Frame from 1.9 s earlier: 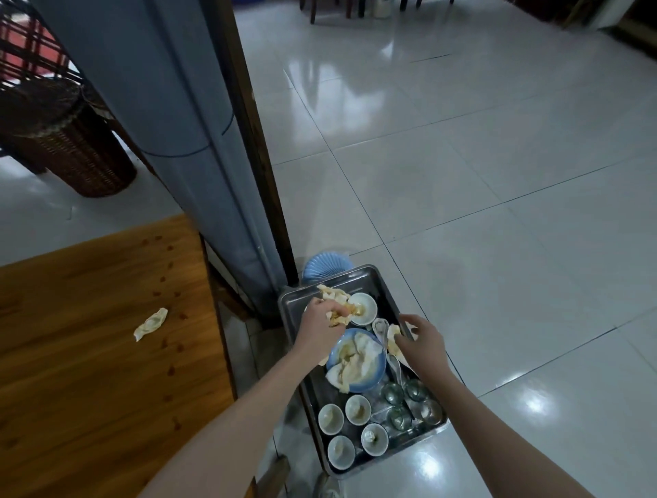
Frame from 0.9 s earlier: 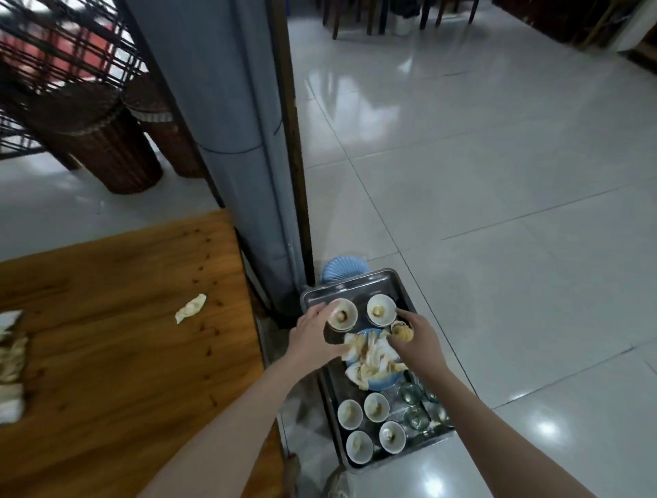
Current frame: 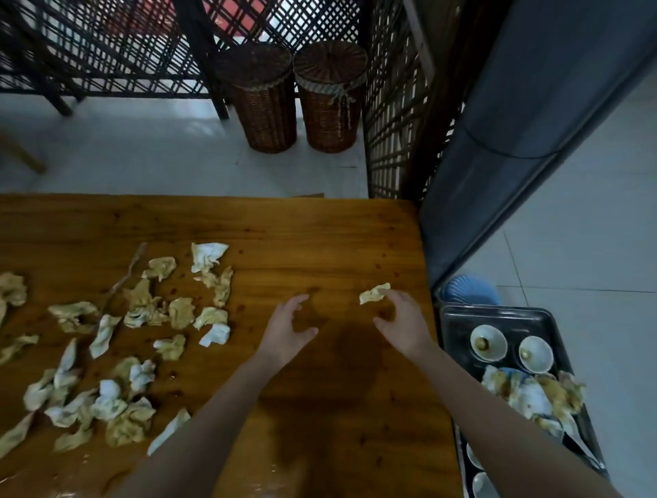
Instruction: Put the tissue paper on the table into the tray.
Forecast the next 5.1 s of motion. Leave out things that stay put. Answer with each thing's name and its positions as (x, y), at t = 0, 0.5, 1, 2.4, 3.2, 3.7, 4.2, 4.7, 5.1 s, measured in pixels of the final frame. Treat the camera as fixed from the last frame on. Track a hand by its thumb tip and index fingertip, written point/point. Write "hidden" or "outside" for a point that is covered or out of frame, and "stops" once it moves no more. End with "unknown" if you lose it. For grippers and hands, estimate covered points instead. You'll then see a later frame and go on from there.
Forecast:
small twisted cream tissue: (375, 294) (360, 301) hidden hidden hidden hidden hidden hidden hidden
small white and yellow tissue clump: (212, 325) (212, 325) (212, 325) (217, 323) (216, 335) (222, 337) (253, 334) (249, 330) (229, 320)
narrow brown tissue: (223, 286) (223, 286) (223, 286) (223, 286) (229, 305) (183, 354) (187, 345) (186, 348) hidden
left hand: (316, 329)/(308, 295) (267, 311)/(263, 285) (240, 348)/(232, 322) (105, 392)/(99, 364) (91, 367)/(90, 341) (106, 359)/(107, 334) (97, 373)/(97, 348) (81, 382)/(84, 357) (80, 384)/(82, 358)
right hand: (376, 316)/(379, 286) (366, 300)/(357, 287) (344, 331)/(332, 306) (215, 331)/(203, 319) (208, 339)/(200, 317) (207, 337)/(193, 326) (183, 365)/(198, 332) (173, 356)/(201, 323) (200, 355)/(191, 345)

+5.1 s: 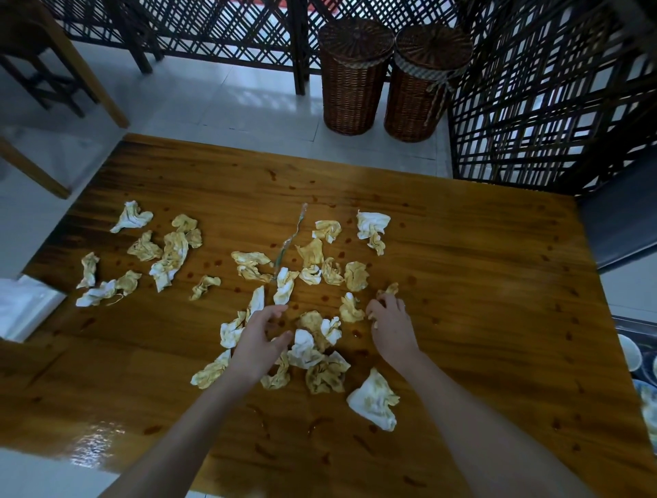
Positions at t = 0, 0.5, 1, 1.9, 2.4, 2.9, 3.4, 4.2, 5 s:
small white and yellow tissue clump: (390, 292) (403, 316) (446, 350) (479, 364) (545, 393) outside outside hidden hidden
large white crumpled tissue: (374, 399) (374, 399) (374, 399) (349, 373) (422, 349) (562, 368) (638, 390) (640, 381) (628, 381)
white and tan crumpled tissue: (304, 348) (303, 344) (307, 346) (346, 347) hidden hidden hidden hidden hidden
left hand: (290, 330)/(288, 306) (316, 346)/(309, 318) (379, 405)/(342, 340) (340, 373)/(350, 353) (427, 361)/(440, 336) (621, 390)/(639, 373) outside outside (631, 367)/(634, 334)
right hand: (380, 321)/(368, 310) (414, 330)/(398, 316) (457, 364)/(441, 344) (489, 376)/(473, 357) (553, 399)/(534, 376) outside outside outside outside

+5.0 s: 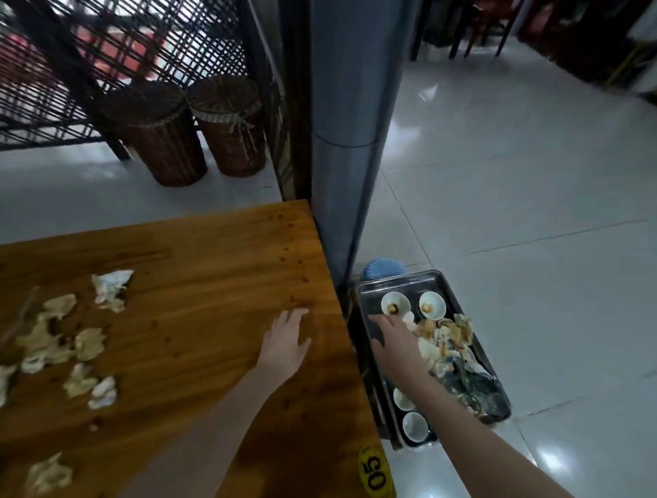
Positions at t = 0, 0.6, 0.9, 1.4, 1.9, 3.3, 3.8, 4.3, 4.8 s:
brown crumpled tissue ball: (48, 475) (48, 475) (46, 478) (63, 470) (77, 455) (103, 435) (113, 391) (123, 395) (98, 378)
small white crumpled tissue: (103, 392) (103, 392) (103, 392) (103, 392) (103, 392) (116, 389) hidden hidden hidden
small yellow crumpled tissue: (79, 380) (79, 380) (79, 380) (79, 380) (79, 380) (79, 380) (79, 380) (79, 380) (77, 361)
left hand: (308, 332)/(306, 304) (112, 431)/(105, 398) (15, 497)/(5, 463) outside outside outside outside outside outside
right hand: (374, 337)/(369, 312) (193, 394)/(180, 371) (118, 438)/(103, 415) (45, 485)/(23, 471) (59, 461)/(38, 458) (90, 444)/(71, 428) (104, 396)/(87, 378) (109, 401)/(99, 384) (79, 366)/(76, 338)

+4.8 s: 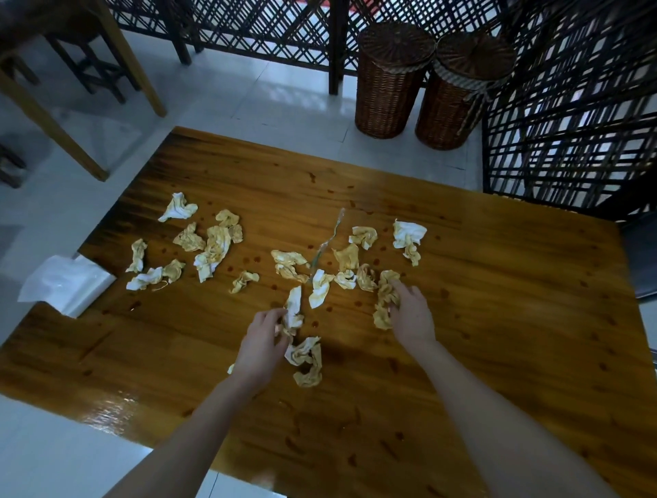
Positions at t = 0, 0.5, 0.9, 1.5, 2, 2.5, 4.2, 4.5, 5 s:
brown crumpled tissue ball: (383, 315) (377, 301) (377, 304) (395, 296) (411, 307) (409, 318) outside outside outside
round tan crumpled tissue: (389, 280) (388, 279) (383, 296) (400, 284) (417, 298) (416, 308) hidden hidden hidden
twisted white and yellow tissue: (320, 287) (320, 287) (320, 287) (325, 296) (329, 303) hidden hidden hidden hidden
bunch of tan stained tissues: (352, 268) (352, 268) (352, 268) (352, 268) (356, 269) (343, 268) outside outside outside
left hand: (288, 332)/(286, 306) (282, 319)/(282, 294) (296, 323)/(292, 296) (306, 299)/(345, 265) (326, 290)/(373, 276) (317, 278)/(353, 275) outside outside outside
right hand: (395, 304)/(394, 276) (377, 314)/(380, 277) (381, 319)/(377, 293) (396, 308)/(393, 283) (411, 320)/(413, 295) (411, 332)/(409, 308) outside outside outside

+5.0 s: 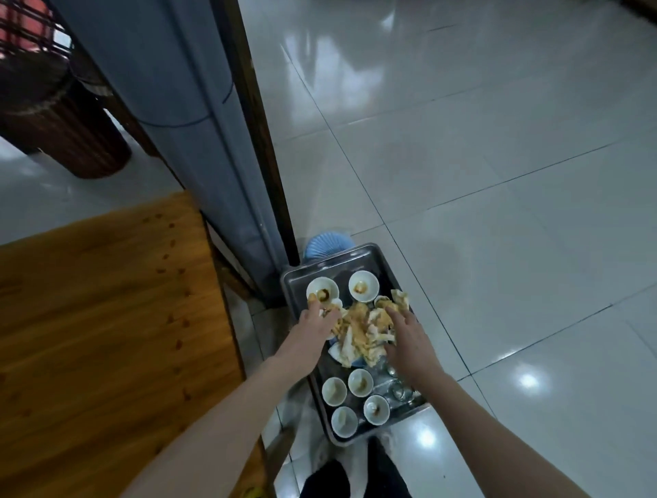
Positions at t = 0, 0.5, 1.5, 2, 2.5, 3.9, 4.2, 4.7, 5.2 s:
brown crumpled tissue ball: (383, 313) (403, 303) hidden hidden hidden hidden hidden hidden hidden
bunch of tan stained tissues: (331, 311) (363, 305) hidden hidden hidden hidden hidden hidden hidden
left hand: (307, 337)/(339, 305) (369, 321)/(378, 291) (268, 378)/(246, 341) outside outside outside outside outside outside
right hand: (389, 343)/(388, 305) (416, 313)/(404, 281) (329, 337)/(309, 303) (186, 474)/(157, 435) outside outside outside outside outside

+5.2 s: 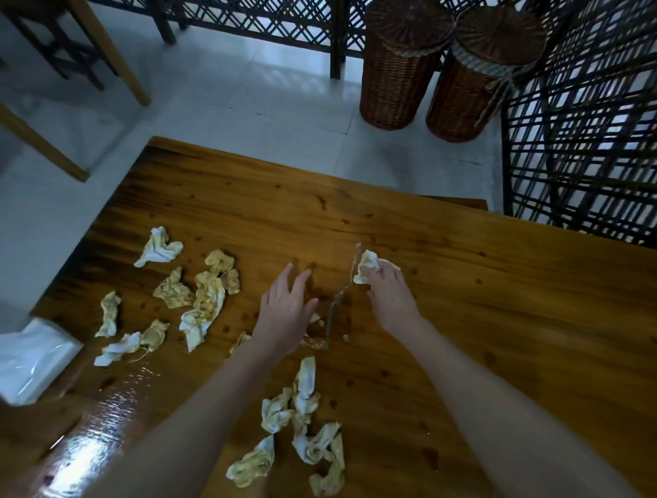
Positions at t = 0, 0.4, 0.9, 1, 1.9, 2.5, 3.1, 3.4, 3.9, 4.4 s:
white tissue with yellow tail: (368, 266) (368, 273) (391, 282) (402, 288) (434, 318) (433, 319) (438, 325) (457, 331) (483, 351) (516, 381)
folded yellow stained tissue: (313, 331) (313, 331) (324, 321) (330, 324) (327, 330) (319, 340) (327, 353) (336, 329) (368, 305) (387, 307)
thin twisted wrapper strip: (342, 293) (342, 293) (342, 293) (342, 293) (342, 293) (342, 293) (342, 293) (342, 293) (355, 283) (377, 287)
left hand: (314, 294)/(306, 267) (297, 303)/(288, 277) (331, 343)/(324, 297) (333, 347)/(331, 301) (310, 333)/(325, 319) (328, 363)/(325, 328) (297, 348)/(320, 338) (310, 329)/(331, 314) (352, 313)/(359, 294) (350, 325)/(383, 289)
right hand: (376, 292)/(364, 266) (389, 293)/(366, 273) (412, 314)/(388, 282) (422, 321)/(399, 288) (458, 353)/(434, 320) (453, 355)/(431, 321) (461, 366)/(438, 326) (478, 373)/(456, 332) (507, 394)/(484, 349) (543, 430)/(518, 379)

